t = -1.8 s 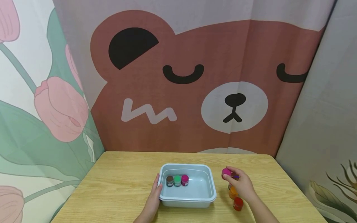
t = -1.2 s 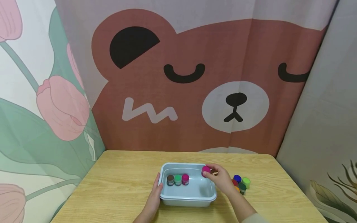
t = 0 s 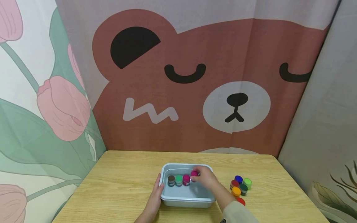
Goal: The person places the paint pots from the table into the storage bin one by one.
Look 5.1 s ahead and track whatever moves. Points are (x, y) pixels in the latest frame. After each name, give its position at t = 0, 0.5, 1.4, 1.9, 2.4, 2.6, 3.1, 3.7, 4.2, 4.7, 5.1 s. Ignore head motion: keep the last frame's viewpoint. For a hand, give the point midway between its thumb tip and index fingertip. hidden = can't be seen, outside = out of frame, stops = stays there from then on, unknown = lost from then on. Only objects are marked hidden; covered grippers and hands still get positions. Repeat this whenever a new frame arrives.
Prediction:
right hand: (192, 176) (193, 178) (192, 179) (193, 175) (204, 171) (210, 171) (224, 175) (234, 188) (239, 195) (237, 199) (238, 200)

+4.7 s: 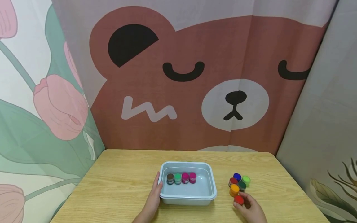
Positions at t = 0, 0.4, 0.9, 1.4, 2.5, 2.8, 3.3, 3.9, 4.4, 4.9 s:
bright red paint pot: (238, 202) (238, 201) (239, 198) (229, 182) (188, 172) (179, 174) (172, 179) (171, 183) stops
right hand: (236, 197) (236, 198) (237, 193) (228, 180) (187, 171) (178, 174) (171, 180) (170, 184) stops

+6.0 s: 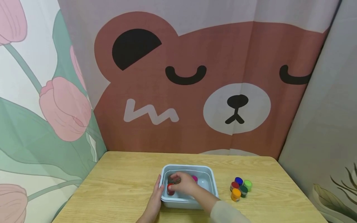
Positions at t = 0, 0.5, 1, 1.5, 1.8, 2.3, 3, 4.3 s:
right hand: (171, 184) (182, 179) (199, 175) (214, 176) (225, 179) (232, 186) (235, 191) (234, 191)

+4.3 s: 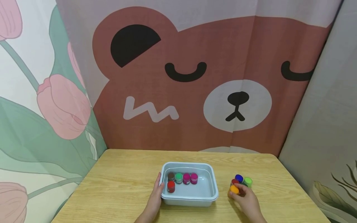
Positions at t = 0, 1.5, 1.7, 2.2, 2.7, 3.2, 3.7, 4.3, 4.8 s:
orange paint pot: (234, 191) (210, 170) (203, 171) (192, 173) (183, 177) (180, 180) (179, 182) (179, 183) (179, 185)
right hand: (234, 189) (209, 168) (202, 169) (190, 173) (182, 177) (178, 179) (178, 182) stops

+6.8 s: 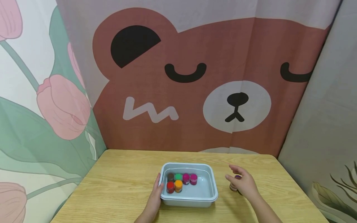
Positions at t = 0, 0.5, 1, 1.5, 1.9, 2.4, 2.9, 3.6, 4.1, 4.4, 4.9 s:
dark green paint pot: (242, 189) (242, 189) (243, 189) (243, 188) (243, 188) (244, 188) (241, 180) (219, 171) (207, 171) (198, 172) (191, 176)
right hand: (229, 171) (239, 179) (243, 184) (243, 186) (243, 186) (244, 185) (241, 175) (218, 169) (205, 170) (197, 172) (189, 175)

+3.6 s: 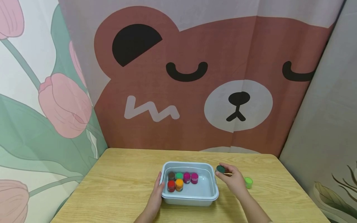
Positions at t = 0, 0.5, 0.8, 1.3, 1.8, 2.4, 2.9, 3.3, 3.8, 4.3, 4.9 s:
dark green paint pot: (220, 170) (208, 170) (199, 171) (192, 175) (189, 178) (188, 181) (187, 183) stops
right hand: (219, 168) (206, 169) (198, 171) (191, 174) (187, 179) (186, 182) (186, 184) (186, 185) (186, 183) (186, 179) (196, 171)

